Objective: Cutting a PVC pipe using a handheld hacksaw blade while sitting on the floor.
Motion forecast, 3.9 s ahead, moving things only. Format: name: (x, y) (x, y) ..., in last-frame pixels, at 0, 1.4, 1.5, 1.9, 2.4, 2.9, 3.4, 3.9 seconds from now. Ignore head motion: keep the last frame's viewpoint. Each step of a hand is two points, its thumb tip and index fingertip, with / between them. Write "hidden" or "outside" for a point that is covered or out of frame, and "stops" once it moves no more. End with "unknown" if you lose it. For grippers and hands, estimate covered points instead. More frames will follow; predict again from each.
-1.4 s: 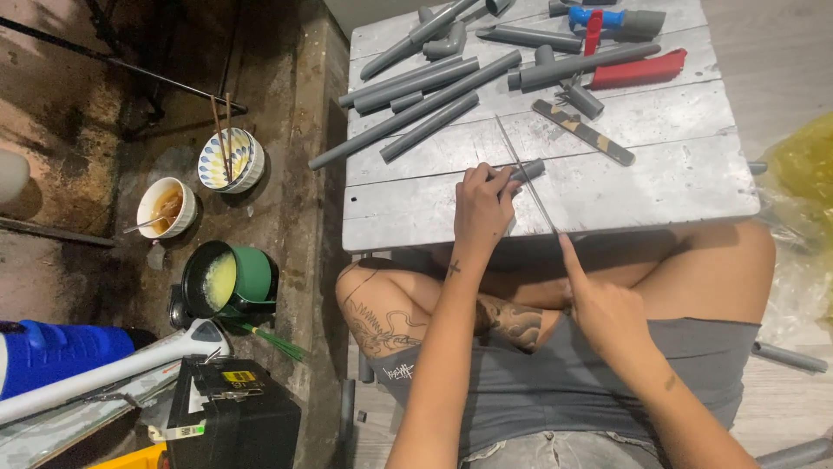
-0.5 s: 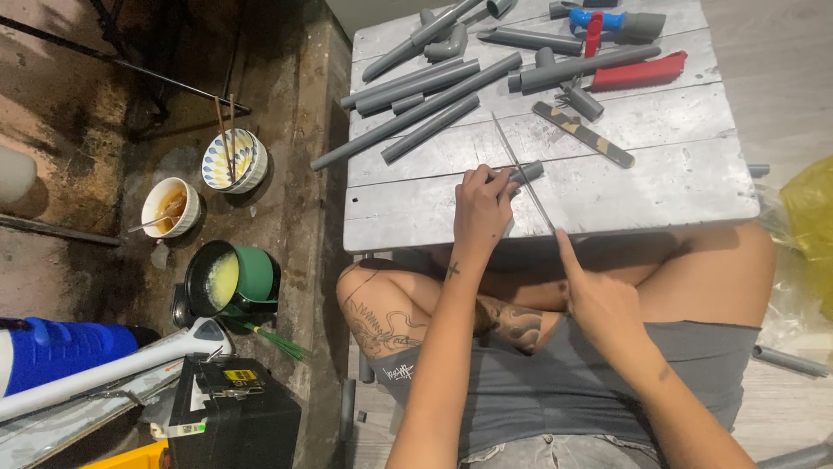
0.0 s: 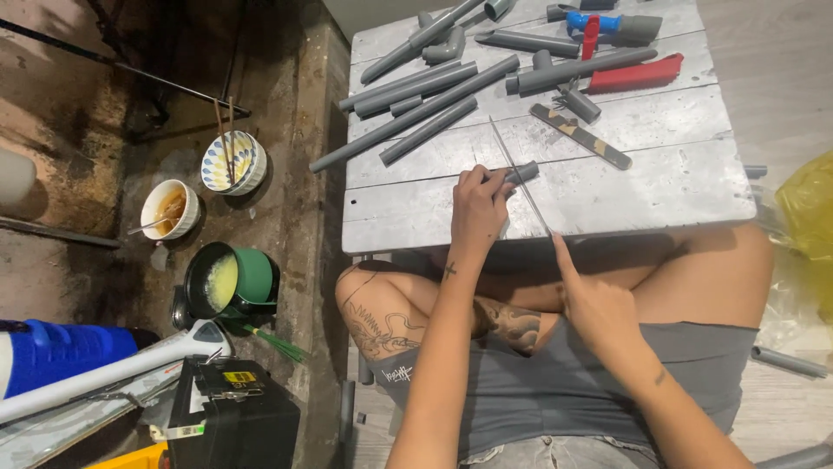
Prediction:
thin metal hacksaw blade: (522, 179) (513, 167) (521, 180) (509, 165) (524, 182) (537, 200) stops
right hand: (570, 293)/(559, 236) (573, 282)/(551, 226) (579, 299)/(560, 237) (562, 268)/(544, 208) (587, 299)/(566, 236) (606, 320)/(583, 259) (596, 318)/(575, 256) (600, 320)/(576, 260)

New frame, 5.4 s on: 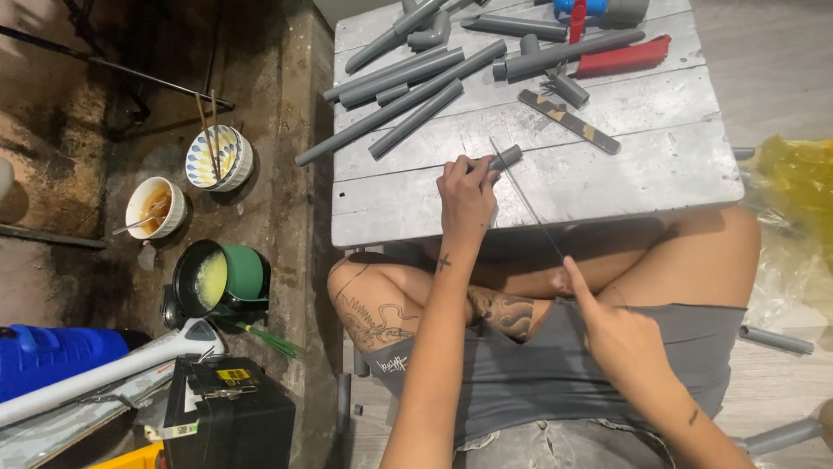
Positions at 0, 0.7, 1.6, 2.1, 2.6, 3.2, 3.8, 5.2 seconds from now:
thin metal hacksaw blade: (527, 198) (495, 148) (522, 186) (532, 202) (535, 201) (535, 198) (534, 197) (515, 178)
right hand: (598, 323)/(571, 261) (551, 253)/(531, 199) (595, 306)/(566, 242) (608, 338)/(575, 268) (608, 319)/(585, 261) (613, 324)/(581, 257) (620, 326)/(582, 255) (570, 295)/(552, 233)

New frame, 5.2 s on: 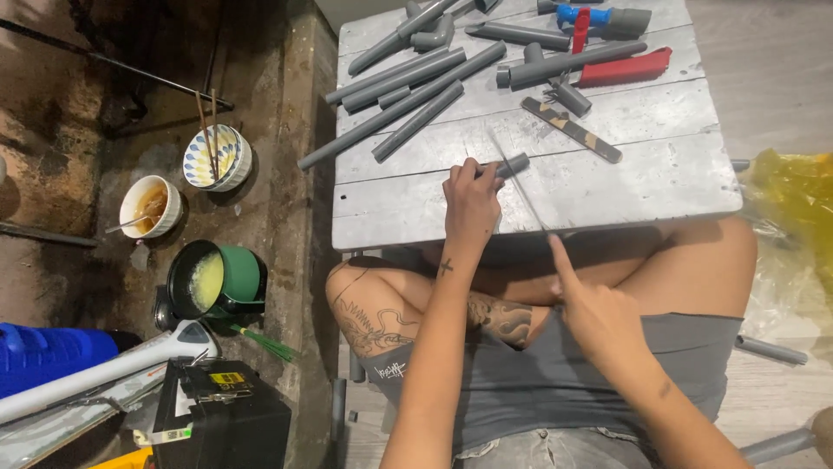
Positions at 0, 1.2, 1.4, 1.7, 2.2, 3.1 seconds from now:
thin metal hacksaw blade: (521, 185) (505, 152) (515, 170) (509, 151) (525, 176) (505, 147)
left hand: (497, 181)/(497, 170) (500, 185)/(500, 172) (501, 186)/(503, 175) (512, 189)/(511, 178) (509, 185)/(505, 174) (507, 184)/(503, 173)
right hand: (575, 303)/(557, 241) (551, 263)/(534, 205) (554, 266)/(535, 207) (559, 262)/(545, 206) (585, 291)/(568, 233) (560, 259)/(541, 200)

